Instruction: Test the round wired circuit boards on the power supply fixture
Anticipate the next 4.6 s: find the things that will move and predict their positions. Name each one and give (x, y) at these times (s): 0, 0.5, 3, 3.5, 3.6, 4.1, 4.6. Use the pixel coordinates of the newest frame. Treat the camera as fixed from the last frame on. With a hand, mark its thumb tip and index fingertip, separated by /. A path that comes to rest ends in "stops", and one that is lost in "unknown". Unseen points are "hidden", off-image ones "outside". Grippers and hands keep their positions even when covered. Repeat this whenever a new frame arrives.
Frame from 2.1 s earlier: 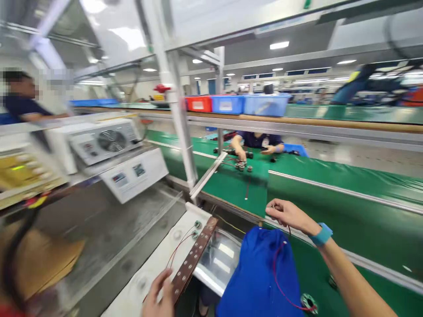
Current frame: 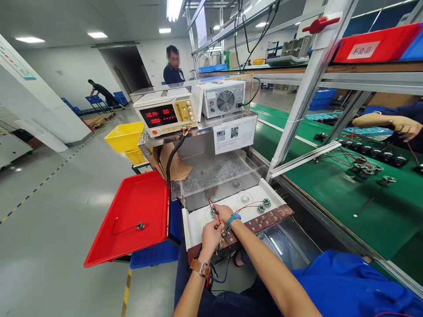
round wired circuit board: (214, 212) (214, 213) (355, 192) (383, 185) stops
round wired circuit board: hidden hidden outside outside outside outside (237, 206)
right hand: (215, 215)/(213, 210) (215, 216)/(212, 212) (348, 189)/(352, 185) outside outside outside (227, 206)/(229, 207)

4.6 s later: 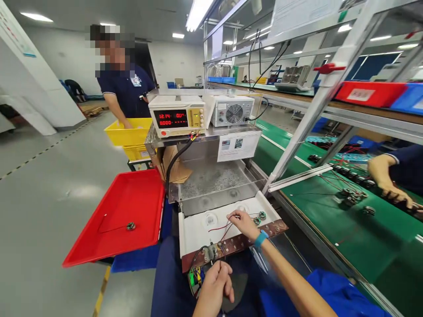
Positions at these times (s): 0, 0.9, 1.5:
round wired circuit board: (237, 217) (211, 218) (211, 218)
left hand: (228, 263)/(232, 275) (217, 230)/(217, 234) (220, 235)/(221, 237)
right hand: (228, 216)/(230, 217) (207, 223)/(210, 217) (208, 223)/(211, 217)

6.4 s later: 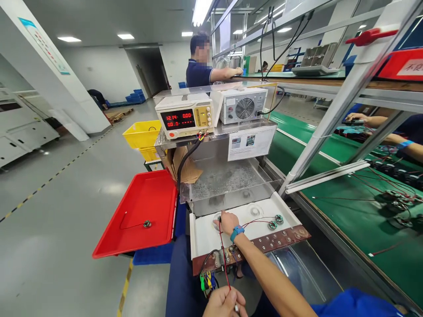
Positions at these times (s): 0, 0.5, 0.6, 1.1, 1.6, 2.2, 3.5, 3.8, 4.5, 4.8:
round wired circuit board: (219, 219) (222, 219) (222, 219) (223, 219) (223, 221) (250, 204) outside stops
round wired circuit board: hidden hidden hidden hidden hidden hidden outside outside (221, 220) (220, 220)
left hand: (235, 284)/(243, 297) (228, 234)/(229, 237) (229, 233)/(230, 235) (232, 237)/(234, 239) (230, 239)/(233, 242) unknown
right hand: (215, 220)/(222, 216) (220, 223)/(221, 217) (221, 223)/(222, 217) (221, 224)/(222, 217) (221, 225)/(221, 218) (246, 203)/(249, 201) outside outside (219, 222)/(222, 217) (217, 223)/(222, 216)

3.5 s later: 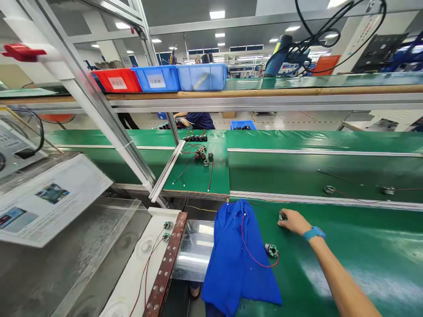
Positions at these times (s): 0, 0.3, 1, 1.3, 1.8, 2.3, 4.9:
round wired circuit board: (283, 217) (240, 203) outside outside outside outside (211, 160)
round wired circuit board: (329, 189) (329, 189) hidden hidden hidden hidden (238, 189)
right hand: (280, 221)/(279, 215) (237, 212)/(233, 201) outside outside outside outside (229, 197)/(228, 196)

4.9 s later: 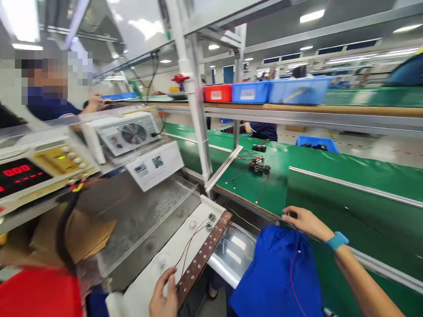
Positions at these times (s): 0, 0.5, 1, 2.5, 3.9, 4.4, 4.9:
round wired circuit board: (291, 214) (148, 266) (151, 276) (156, 272) (260, 170) (268, 170) (268, 170)
round wired circuit board: hidden hidden hidden hidden (339, 227) (316, 220) (285, 210)
left hand: (177, 273)/(179, 268) (179, 296)/(189, 292) outside (168, 290)/(172, 290) unknown
right hand: (282, 218)/(280, 216) (152, 270)/(153, 263) (153, 269)/(159, 265) (160, 275)/(155, 270) (256, 172)/(259, 171) (300, 201)/(300, 197) (278, 217)/(273, 206)

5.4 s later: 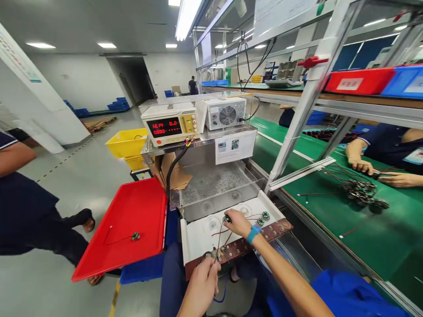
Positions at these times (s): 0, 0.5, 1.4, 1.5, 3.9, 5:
round wired circuit board: (227, 218) (210, 223) (214, 222) (213, 221) (382, 201) hidden
round wired circuit board: hidden hidden hidden hidden outside (211, 222)
left hand: (220, 260)/(220, 273) (224, 285)/(227, 295) (223, 239)/(222, 246) (222, 238)/(221, 246) (227, 233)/(224, 232) (222, 278)/(231, 294)
right hand: (225, 223)/(224, 218) (208, 226)/(213, 223) (210, 226)/(214, 219) (210, 226)/(214, 220) outside (207, 226)/(214, 222)

